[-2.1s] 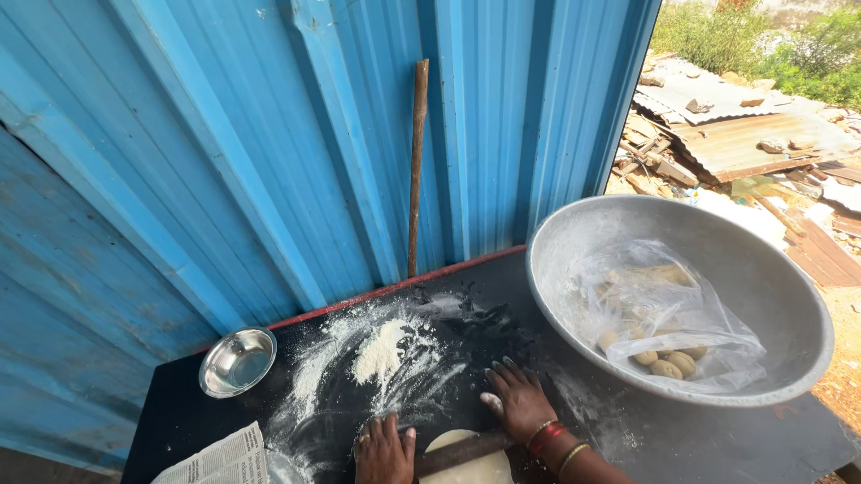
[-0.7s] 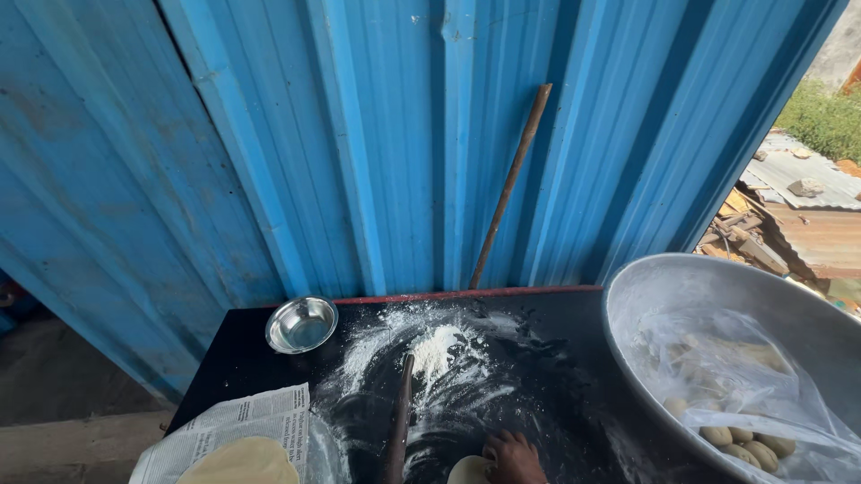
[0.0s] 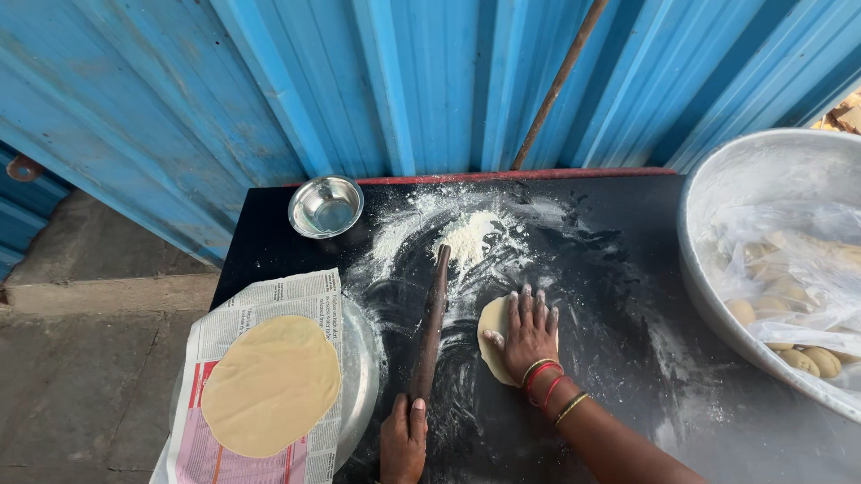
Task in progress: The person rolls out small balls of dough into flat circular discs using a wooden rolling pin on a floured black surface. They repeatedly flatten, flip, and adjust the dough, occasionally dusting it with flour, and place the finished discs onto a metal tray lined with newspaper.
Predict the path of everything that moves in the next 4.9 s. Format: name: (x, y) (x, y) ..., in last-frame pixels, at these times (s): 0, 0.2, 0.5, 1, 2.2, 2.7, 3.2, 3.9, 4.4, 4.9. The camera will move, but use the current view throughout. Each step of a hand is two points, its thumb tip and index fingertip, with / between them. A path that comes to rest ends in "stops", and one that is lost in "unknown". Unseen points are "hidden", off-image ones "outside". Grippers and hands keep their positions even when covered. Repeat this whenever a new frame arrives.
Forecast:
dark wooden rolling pin: (429, 336) (497, 379) (508, 351) (492, 365) (505, 403) (507, 409) (516, 352) (444, 370) (528, 448) (534, 418)
pale dough disc: (511, 339) (508, 373) (508, 373) (508, 373) (525, 437) (531, 425) (531, 425) (528, 439) (532, 417) (532, 417)
left hand: (419, 398)/(418, 407) (462, 430)/(446, 418) (469, 335)/(451, 319) (462, 351)/(444, 335) (464, 450)/(450, 428) (466, 378)/(449, 362) (467, 327)/(451, 319) (433, 430)/(422, 436) (482, 471)/(466, 445) (486, 392)/(468, 375)
right hand: (486, 334)/(513, 295) (514, 381)/(545, 341) (548, 311)/(554, 284) (540, 328)/(546, 299) (577, 417)/(585, 405) (561, 382)/(574, 347) (561, 319)/(574, 286) (544, 380)/(547, 369) (587, 444)/(602, 415) (583, 408)/(593, 370)

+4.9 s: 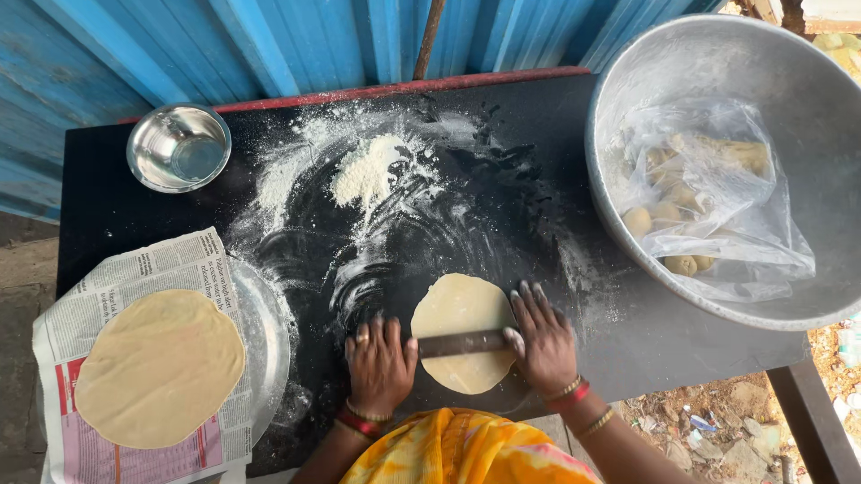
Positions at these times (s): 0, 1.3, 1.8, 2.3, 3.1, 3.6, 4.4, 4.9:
dark wooden rolling pin: (461, 343) (365, 310) (477, 377) (489, 352) (479, 334) (381, 305) (473, 331) (467, 318)
pale dough disc: (465, 332) (478, 329) (485, 349) (485, 349) (485, 349) (485, 347) (472, 342) (472, 342)
left hand: (412, 327)/(393, 312) (357, 369)/(359, 374) (432, 405)/(415, 377) (444, 346)/(421, 326) (444, 363)/(424, 339) (367, 369)/(359, 370) (431, 296)/(413, 270) (415, 287)/(396, 266)
right hand: (508, 324)/(516, 287) (469, 278)/(473, 258) (527, 364)/(540, 333) (539, 335)/(547, 299) (528, 294)/(545, 261) (495, 289)/(499, 277) (525, 308)/(540, 274) (516, 282)/(526, 246)

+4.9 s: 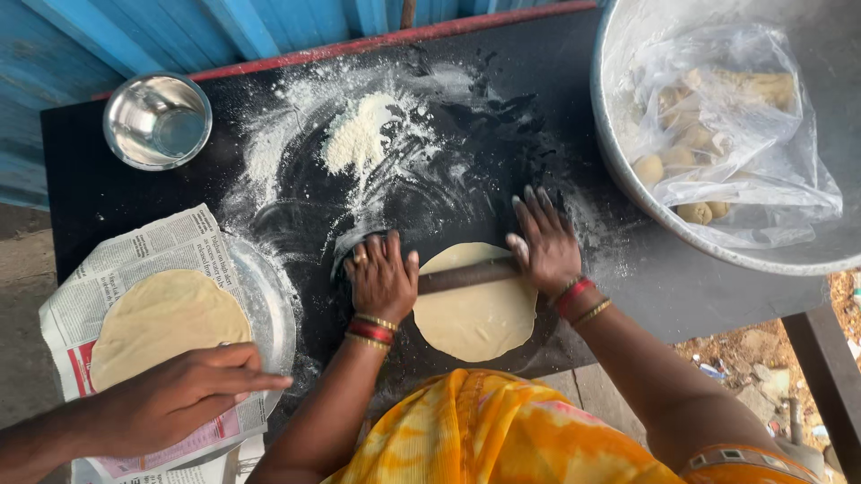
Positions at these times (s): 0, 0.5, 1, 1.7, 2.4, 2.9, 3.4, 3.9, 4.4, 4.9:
dark wooden rolling pin: (465, 276) (457, 265) (474, 342) (302, 321) (318, 319) (421, 262) (433, 251) (414, 209) (421, 254) (331, 266)
pale dough disc: (475, 301) (475, 301) (475, 301) (477, 307) (406, 239) (432, 270) stops
left hand: (411, 249)/(391, 230) (402, 245)/(383, 229) (440, 367)/(423, 341) (313, 394)/(325, 400) (331, 388)/(335, 391) (396, 315)/(379, 311) (382, 234)/(356, 216) (364, 196)/(339, 182) (386, 295)/(370, 290) (331, 332)/(332, 332)
right hand: (512, 237)/(520, 199) (497, 220)/(506, 183) (524, 312)/(533, 278) (482, 271)/(467, 255) (434, 207)/(434, 184) (440, 280)/(463, 234) (475, 218)/(483, 182) (454, 166)/(459, 132) (463, 199)/(474, 166) (436, 215)/(433, 193)

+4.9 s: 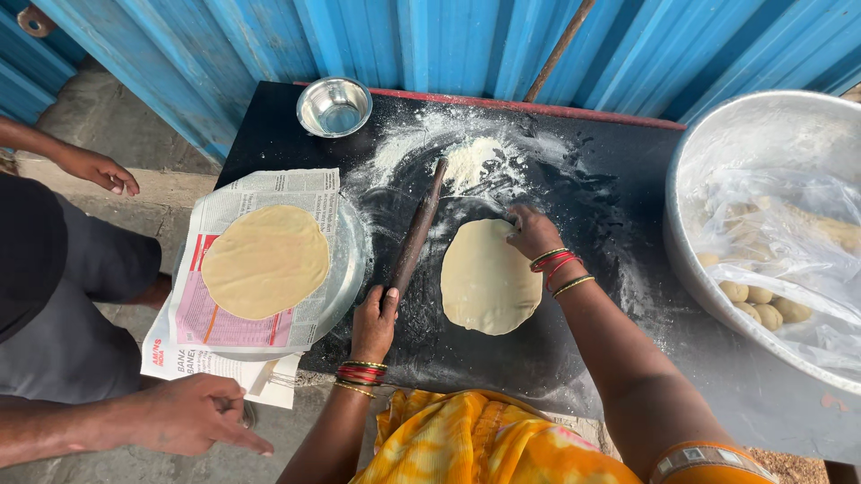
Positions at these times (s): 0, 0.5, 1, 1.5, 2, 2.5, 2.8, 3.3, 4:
dark wooden rolling pin: (414, 239) (424, 249) (493, 324) (494, 315) (490, 276) (492, 269) (501, 292) (499, 300) (507, 353)
pale dough disc: (491, 277) (498, 250) (492, 299) stops
left hand: (394, 289)/(391, 296) (407, 299)/(403, 307) (455, 319)/(453, 294) (458, 296)/(452, 255) (451, 268)/(437, 231) (456, 274)/(437, 237) (463, 279)/(448, 239) (459, 299)/(446, 261) (463, 372)/(456, 346)
right hand: (508, 241)/(511, 222) (528, 215)/(531, 207) (544, 322)/(561, 299) (544, 316)/(566, 288) (535, 270)/(549, 239) (537, 261)/(554, 232) (550, 286)/(567, 262) (543, 280)/(551, 251) (573, 312)/(580, 293)

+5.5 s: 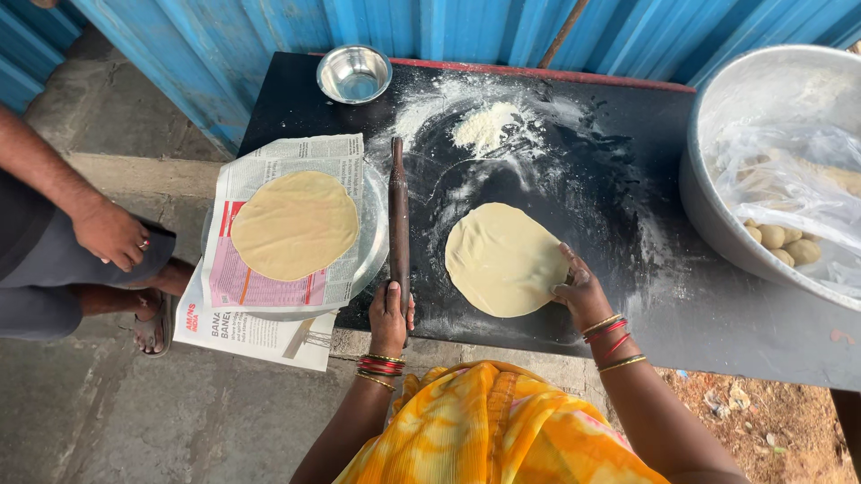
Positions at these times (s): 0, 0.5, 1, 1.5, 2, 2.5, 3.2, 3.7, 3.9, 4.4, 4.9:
dark wooden rolling pin: (398, 229) (433, 237) (520, 233) (528, 241) (535, 240) (532, 235) (515, 221) (502, 206) (519, 250) (444, 219) (406, 212)
pale dough disc: (506, 259) (527, 270) (527, 259) (527, 259) (527, 259) (527, 259) (527, 259) (527, 259) (527, 259) (521, 268) (530, 268)
left hand: (393, 284)/(405, 296) (417, 288)/(419, 299) (482, 252)/(481, 226) (493, 213)/(466, 181) (500, 211)/(480, 179) (495, 198)/(476, 164) (473, 192)/(451, 165) (460, 187)/(433, 159) (488, 259)/(467, 225) (441, 269)/(433, 272) (417, 270)/(423, 281)
right hand: (551, 283)/(556, 241) (474, 276)/(494, 237) (561, 229)/(582, 206) (572, 213)/(584, 191) (584, 212)/(597, 188) (580, 201)/(591, 180) (557, 191)/(568, 163) (535, 169)/(543, 141) (559, 227)/(565, 197) (523, 205)/(520, 199) (538, 225)/(515, 216)

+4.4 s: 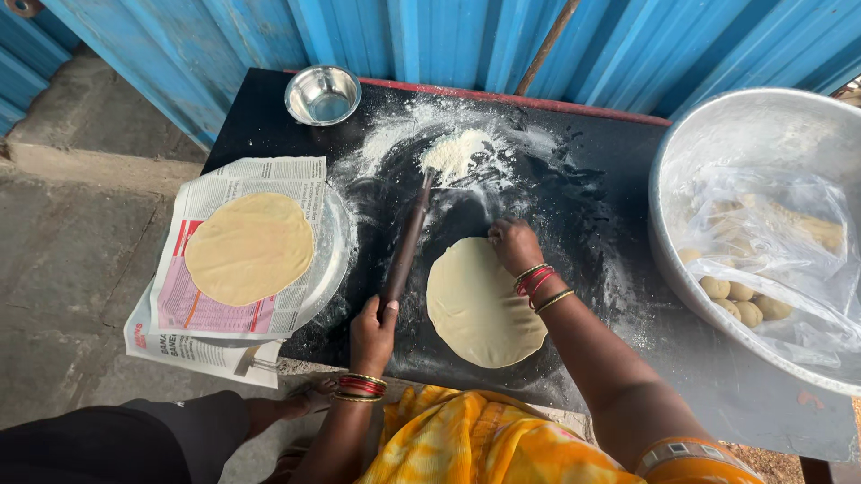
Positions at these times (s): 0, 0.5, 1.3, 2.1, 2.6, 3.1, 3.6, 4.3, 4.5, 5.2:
dark wooden rolling pin: (406, 249) (366, 240) (467, 266) (518, 308) (519, 274) (483, 247) (477, 244) (526, 287) (525, 277) (513, 312)
pale dough disc: (487, 301) (493, 304) (504, 289) (508, 280) stops
left hand: (398, 301)/(391, 302) (371, 301)/(379, 311) (438, 313)/(429, 311) (480, 312)/(468, 268) (481, 273)/(459, 233) (446, 251)/(415, 223) (444, 251)/(409, 224) (487, 307)/(470, 269) (482, 270)/(466, 231) (453, 331)/(450, 303)
right hand: (495, 236)/(493, 229) (505, 259)/(482, 248) (557, 300)/(568, 285) (565, 295)/(578, 265) (565, 254)/(576, 227) (507, 203)/(508, 173) (500, 200)/(505, 170) (575, 282)/(587, 254) (573, 266)/(588, 238) (585, 297)/(594, 280)

